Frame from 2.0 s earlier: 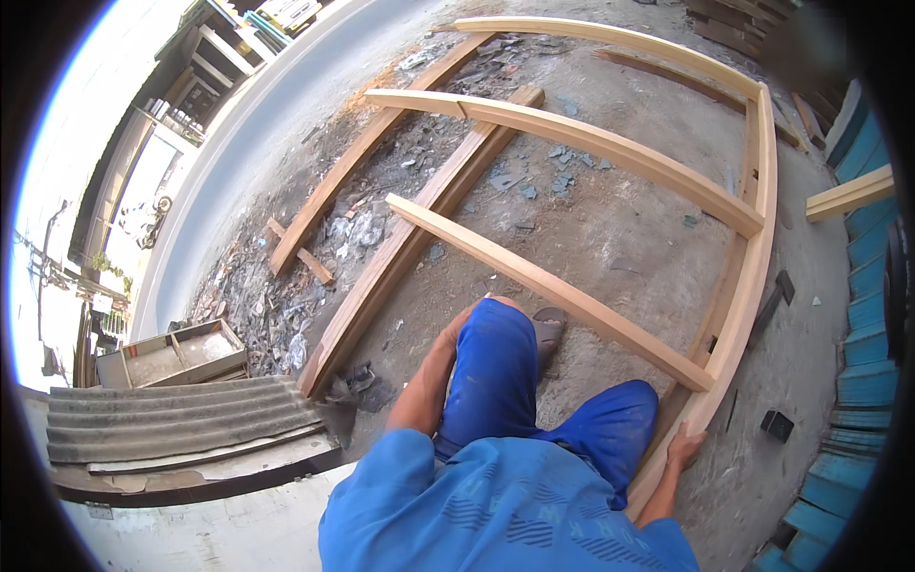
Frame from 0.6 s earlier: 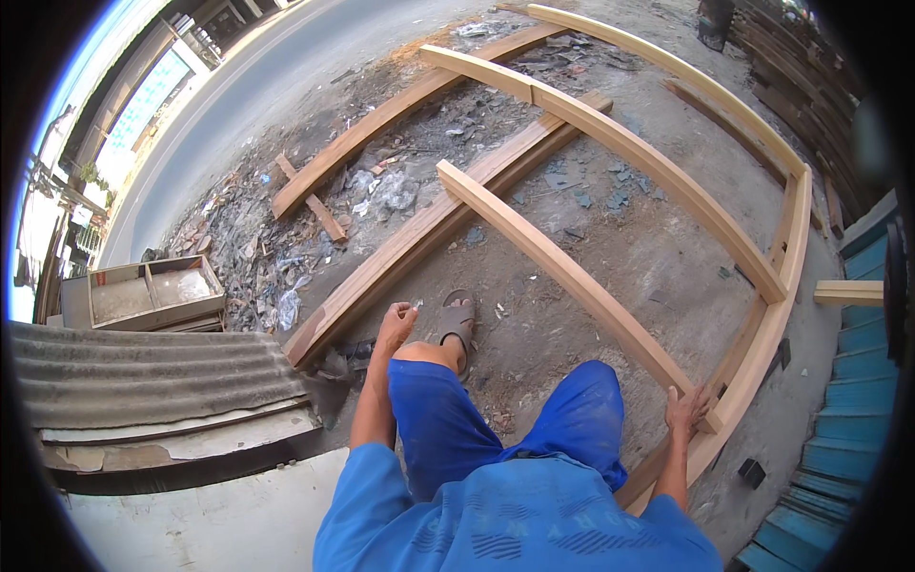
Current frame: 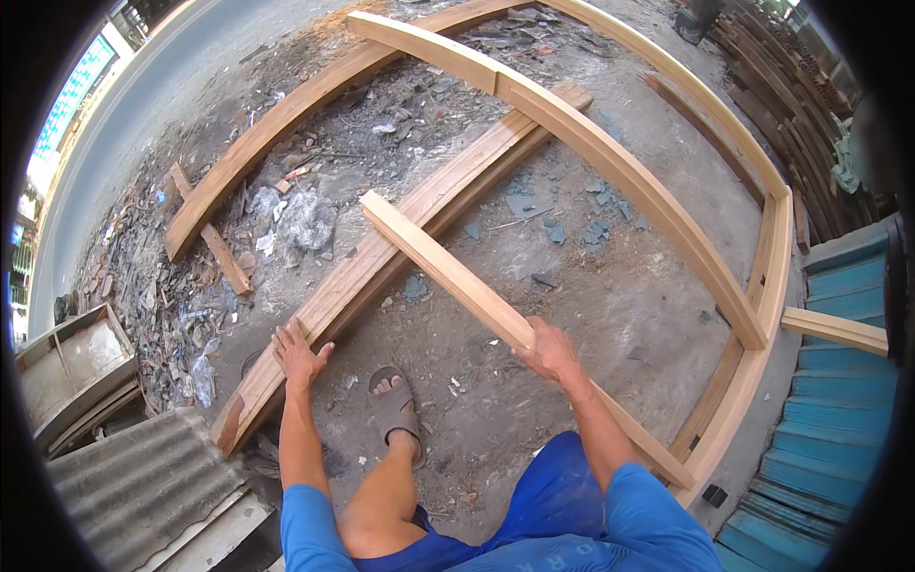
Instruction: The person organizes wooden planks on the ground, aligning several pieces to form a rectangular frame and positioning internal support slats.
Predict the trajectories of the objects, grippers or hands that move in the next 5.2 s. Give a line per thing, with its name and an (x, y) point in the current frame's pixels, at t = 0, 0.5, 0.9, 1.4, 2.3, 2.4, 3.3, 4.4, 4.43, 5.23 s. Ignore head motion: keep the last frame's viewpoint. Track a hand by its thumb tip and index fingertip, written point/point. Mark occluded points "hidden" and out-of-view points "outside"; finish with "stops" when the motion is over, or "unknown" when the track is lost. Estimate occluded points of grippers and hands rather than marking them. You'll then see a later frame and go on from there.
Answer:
short light wooden crossbar: (523, 335) (514, 322) (512, 323) (526, 356) (557, 382) (558, 383) (562, 386) (535, 342) (534, 341) (553, 356)
long grooved yellow-brown plank: (393, 236) (354, 234) (343, 197) stops
left hand: (326, 345)/(288, 319) (287, 318)/(257, 298) (328, 295)/(308, 274) (394, 250)/(404, 262) (418, 223)/(434, 234) (417, 224)/(432, 235) (418, 230)/(429, 241) (444, 233)/(448, 248) (443, 234)/(446, 249) (436, 282)/(423, 268)
right hand: (517, 351)/(531, 323) (523, 349)/(536, 317) (525, 351)/(536, 320) (512, 349)/(521, 325) (684, 489)/(663, 469) (687, 488)/(664, 470) (687, 489)/(658, 478) (692, 480)/(672, 474) (693, 479)/(672, 474) (601, 404)/(630, 382)

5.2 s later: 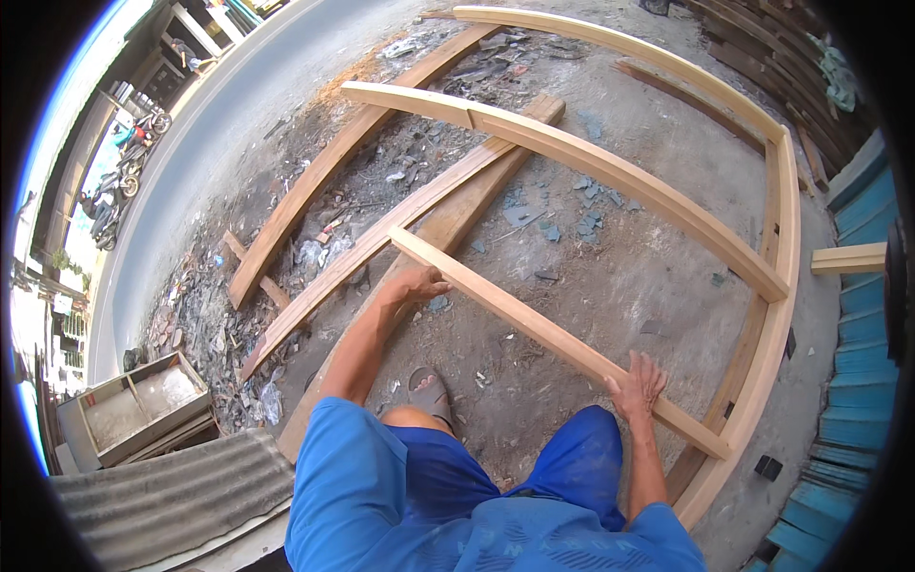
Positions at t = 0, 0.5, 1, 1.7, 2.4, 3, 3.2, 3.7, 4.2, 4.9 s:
short light wooden crossbar: (560, 340) (556, 338) (554, 328) (550, 316) stops
long grooved yellow-brown plank: (369, 243) (369, 243) (369, 243) (369, 243) (369, 243) (369, 243) (369, 243) (369, 243) (369, 243) (438, 234)
left hand: (451, 288)/(444, 280) (511, 454)/(520, 396) (513, 448)/(517, 402) (348, 405)/(355, 392) (252, 268)/(262, 285) (268, 137)/(273, 151) (268, 103)/(271, 112) (329, 78)/(337, 82) (374, 80)/(395, 74) (413, 108)/(436, 98)
right hand: (615, 382)/(641, 358) (590, 372)/(611, 360) (593, 379)/(614, 363) (562, 463)/(562, 477) (506, 210)/(516, 232) (397, 128)/(411, 145) (389, 125)/(402, 144) (377, 167)/(379, 186) (326, 185)/(331, 214) (357, 247)/(381, 275)

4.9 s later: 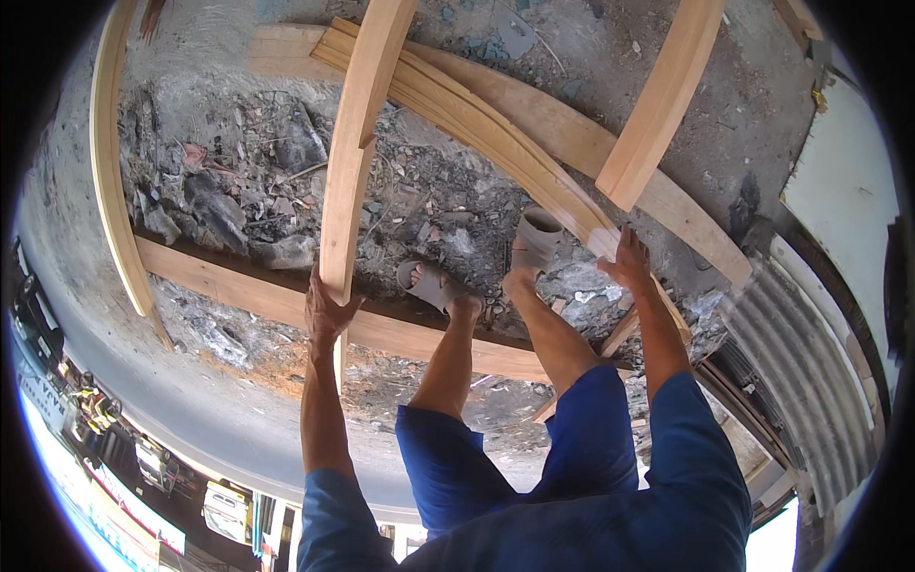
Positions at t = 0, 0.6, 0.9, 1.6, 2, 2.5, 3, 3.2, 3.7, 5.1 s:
long grooved yellow-brown plank: (536, 169) (522, 233) (569, 300) (644, 509) (699, 526) (573, 477) (299, 472) (271, 479) (217, 479) (83, 381)
left hand: (352, 294)/(316, 268) (346, 309)/(323, 279) (349, 295)/(330, 267) (392, 390)/(376, 374) (350, 450)/(347, 430) (429, 467)/(433, 455) (428, 483)/(434, 473) (402, 497)/(407, 488) (259, 502)/(260, 491) (110, 421)/(113, 416)
right hand: (597, 266)/(625, 223) (589, 316)/(608, 288) (618, 357)/(637, 328) (677, 456)/(713, 400) (720, 439)/(751, 371) (637, 448)/(656, 349) (332, 486)/(323, 449) (306, 493)/(302, 461) (252, 490)/(252, 473) (104, 388)/(105, 382)

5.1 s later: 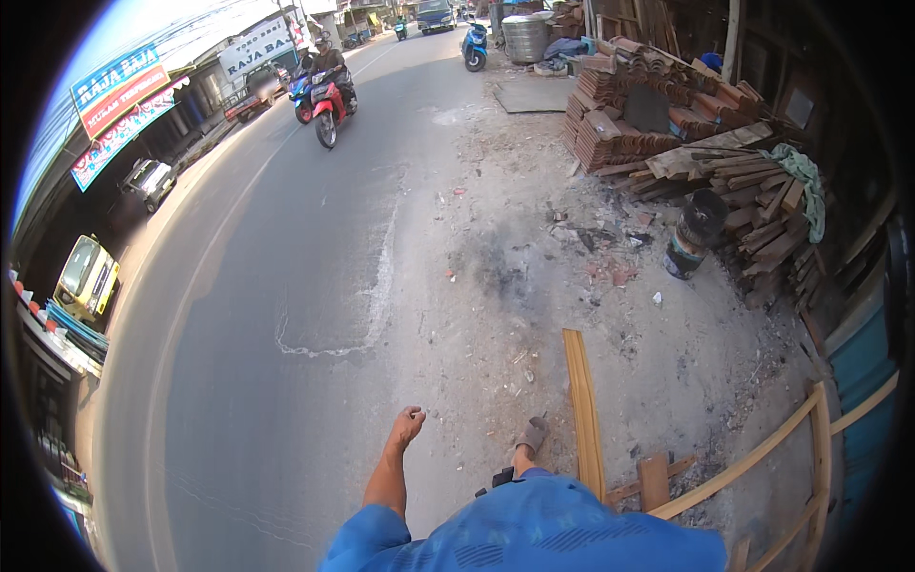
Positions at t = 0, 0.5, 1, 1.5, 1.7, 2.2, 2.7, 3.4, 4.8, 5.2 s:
long grooved yellow-brown plank: (590, 458) (589, 327) (564, 252) (562, 166) (554, 151) (547, 127) (552, 104) (562, 83) (601, 64) (608, 61)
left hand: (422, 415)/(416, 412) (431, 415)/(430, 419) (436, 196)/(433, 199) (462, 205)/(461, 213) (460, 191)/(457, 198) (480, 107)/(478, 111) (481, 128)/(479, 134) (520, 79)/(519, 83) (553, 74)/(551, 73) (572, 64)/(568, 65)
right hand: (587, 505)/(591, 507) (582, 345)/(589, 350) (559, 271)/(567, 282) (556, 175)/(561, 180) (547, 159)/(551, 164) (546, 133)/(549, 137) (548, 108)/(550, 110) (558, 85)/(559, 87) (595, 66)/(597, 68) (601, 62)/(608, 65)

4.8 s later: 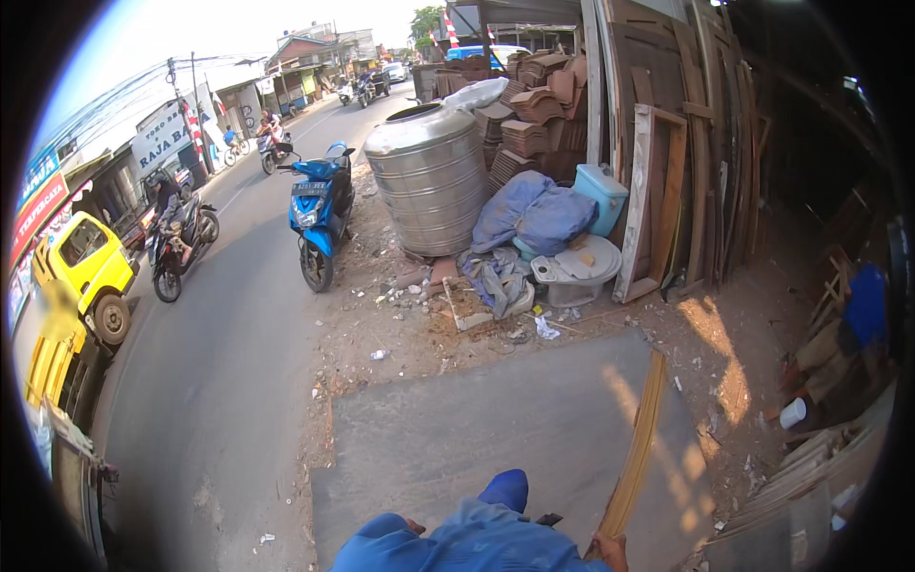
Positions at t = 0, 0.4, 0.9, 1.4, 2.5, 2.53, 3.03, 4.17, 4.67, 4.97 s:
long grooved yellow-brown plank: (625, 493) (650, 390) (688, 260) (706, 179) (722, 162) (720, 163) (691, 182) hidden hidden hidden
left hand: (420, 525)/(413, 530) (506, 388)/(493, 384) (688, 230)/(690, 237) (707, 154)/(709, 153) (722, 147)/(712, 147) (720, 146)/(711, 148) (690, 173)/(683, 167) (750, 224)/(749, 226) (757, 219)/(754, 221) (758, 224)/(757, 226)
right hand: (592, 533)/(597, 534) (627, 451)/(650, 453) (683, 361)/(701, 365) (736, 272)/(746, 266) (779, 263)/(779, 266) (779, 254)/(779, 257) (779, 301)/(779, 306) (786, 257)/(786, 260) (799, 239)/(799, 240) (791, 215)/(790, 217)

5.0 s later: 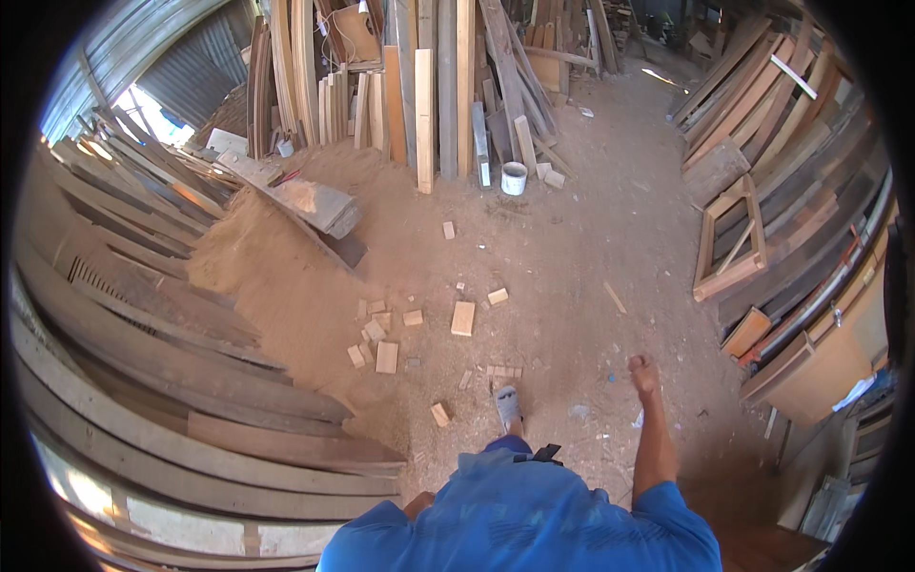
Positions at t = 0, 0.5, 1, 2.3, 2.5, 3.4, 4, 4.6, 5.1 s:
left hand: (443, 494)/(438, 499) (475, 253)/(473, 256) (443, 322)/(439, 333) (336, 198)/(339, 206) (315, 190)/(316, 196) (259, 164)/(252, 174) (245, 173)/(244, 179) (230, 166)/(226, 175) (238, 160)/(236, 170)
right hand: (638, 361)/(637, 366) (619, 361)/(620, 367) (524, 169)/(525, 172) (329, 122)/(332, 124) (328, 135)/(331, 137) (296, 121)/(299, 121) (258, 136)/(262, 136) (239, 152)/(242, 151) (206, 162)/(208, 162)

